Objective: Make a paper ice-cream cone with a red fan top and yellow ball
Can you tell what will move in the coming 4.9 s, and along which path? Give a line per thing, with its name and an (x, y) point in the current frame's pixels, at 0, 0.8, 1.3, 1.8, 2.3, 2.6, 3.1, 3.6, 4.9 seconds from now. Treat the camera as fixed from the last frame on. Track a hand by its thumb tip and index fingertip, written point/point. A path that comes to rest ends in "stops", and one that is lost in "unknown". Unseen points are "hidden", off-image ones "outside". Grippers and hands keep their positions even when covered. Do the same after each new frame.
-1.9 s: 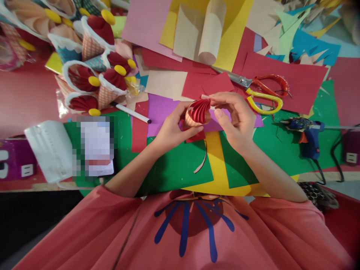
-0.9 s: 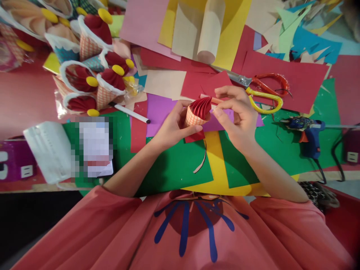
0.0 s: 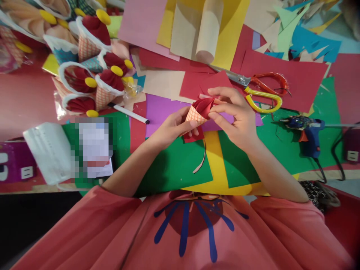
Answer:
left hand: (201, 121)/(202, 117) (197, 111)/(198, 116) (197, 109)/(201, 125) (199, 126)/(190, 105) (201, 128)/(190, 106) (201, 129)/(190, 106) (203, 123)/(194, 110) (203, 122)/(195, 111) (200, 128)/(193, 108)
right hand: (208, 114)/(205, 117) (216, 108)/(208, 111) (206, 113)/(206, 116) (221, 106)/(216, 108) (206, 116)/(204, 119) (208, 116)/(204, 118) (211, 114)/(206, 119) (211, 115)/(206, 120) (219, 110)/(217, 114)

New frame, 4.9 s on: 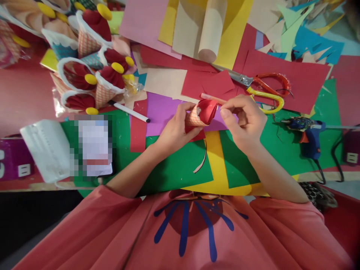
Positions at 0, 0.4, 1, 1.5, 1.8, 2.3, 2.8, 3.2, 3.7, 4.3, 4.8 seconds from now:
checkered paper cone with red fan top: (201, 114) (197, 113) (198, 112) (198, 112) (198, 112) (196, 109) (198, 113) (198, 112) (199, 112) (198, 112) (196, 116)
right hand: (222, 109)/(220, 114) (207, 117)/(207, 124) (205, 117)/(204, 124) (202, 117)/(204, 126) (201, 117)/(202, 127) (215, 108)/(212, 113) (207, 114)/(208, 120) (207, 117)/(210, 124) (207, 118)/(208, 125) (205, 120)/(206, 126) (217, 120)/(211, 121)

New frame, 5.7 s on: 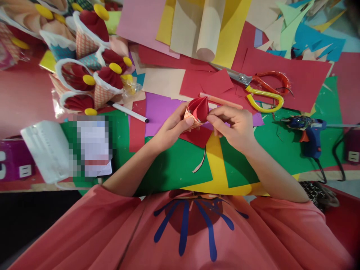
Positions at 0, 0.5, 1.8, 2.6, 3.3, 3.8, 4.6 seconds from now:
left hand: (192, 117)/(201, 106) (195, 116)/(201, 107) (199, 120)/(201, 117) (191, 106)/(197, 128) (202, 125)/(194, 107) (201, 130)/(193, 105) (202, 127)/(194, 103)

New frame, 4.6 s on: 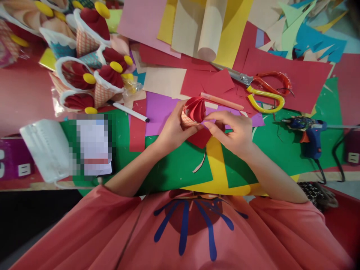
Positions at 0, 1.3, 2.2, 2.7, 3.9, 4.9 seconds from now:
checkered paper cone with red fan top: (193, 113) (196, 111) (197, 119) (196, 119) (197, 113) (197, 118)
left hand: (203, 127)/(195, 102) (198, 124)/(198, 117) (198, 121)/(201, 121) (197, 114)/(199, 119) (204, 127)/(199, 106) (202, 136)/(201, 111)
right hand: (204, 123)/(201, 122) (213, 113)/(208, 115) (208, 123)/(205, 128) (207, 126)/(206, 129) (201, 124)/(199, 127) (213, 118)/(204, 123)

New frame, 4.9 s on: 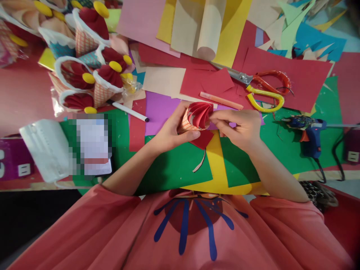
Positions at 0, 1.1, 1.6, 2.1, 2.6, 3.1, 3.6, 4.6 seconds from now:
left hand: (202, 135)/(200, 110) (199, 127)/(198, 128) (199, 125)/(198, 128) (207, 129)/(201, 113) (208, 129)/(200, 116) (203, 129)/(201, 107) (200, 131)/(196, 108) (203, 131)/(198, 111)
right hand: (212, 117)/(204, 122) (205, 126)/(202, 128) (203, 123)/(205, 124) (205, 120)/(204, 124) (206, 118)/(206, 124) (204, 124)/(202, 126) (204, 130)/(202, 129) (205, 126)/(200, 130)

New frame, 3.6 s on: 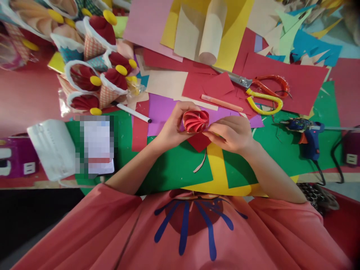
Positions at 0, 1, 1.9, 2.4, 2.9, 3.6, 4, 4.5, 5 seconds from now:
checkered paper cone with red fan top: (196, 121) (196, 123) (191, 118) (196, 117) (198, 118) (202, 116) (202, 114) (202, 113) (206, 110)
left hand: (201, 132)/(197, 110) (204, 132)/(200, 113) (202, 126)/(193, 105) (206, 126)/(203, 103) (198, 128)/(207, 103) (200, 128)/(202, 116) (199, 125)/(197, 118) (196, 117)/(200, 118) (200, 121)/(202, 110)
right hand: (205, 131)/(203, 130) (207, 127)/(201, 131) (216, 111)/(212, 116) (202, 122)/(196, 113) (207, 120)/(198, 115) (201, 127)/(197, 98) (203, 124)/(194, 97) (202, 123)/(196, 95) (201, 122)/(202, 97)

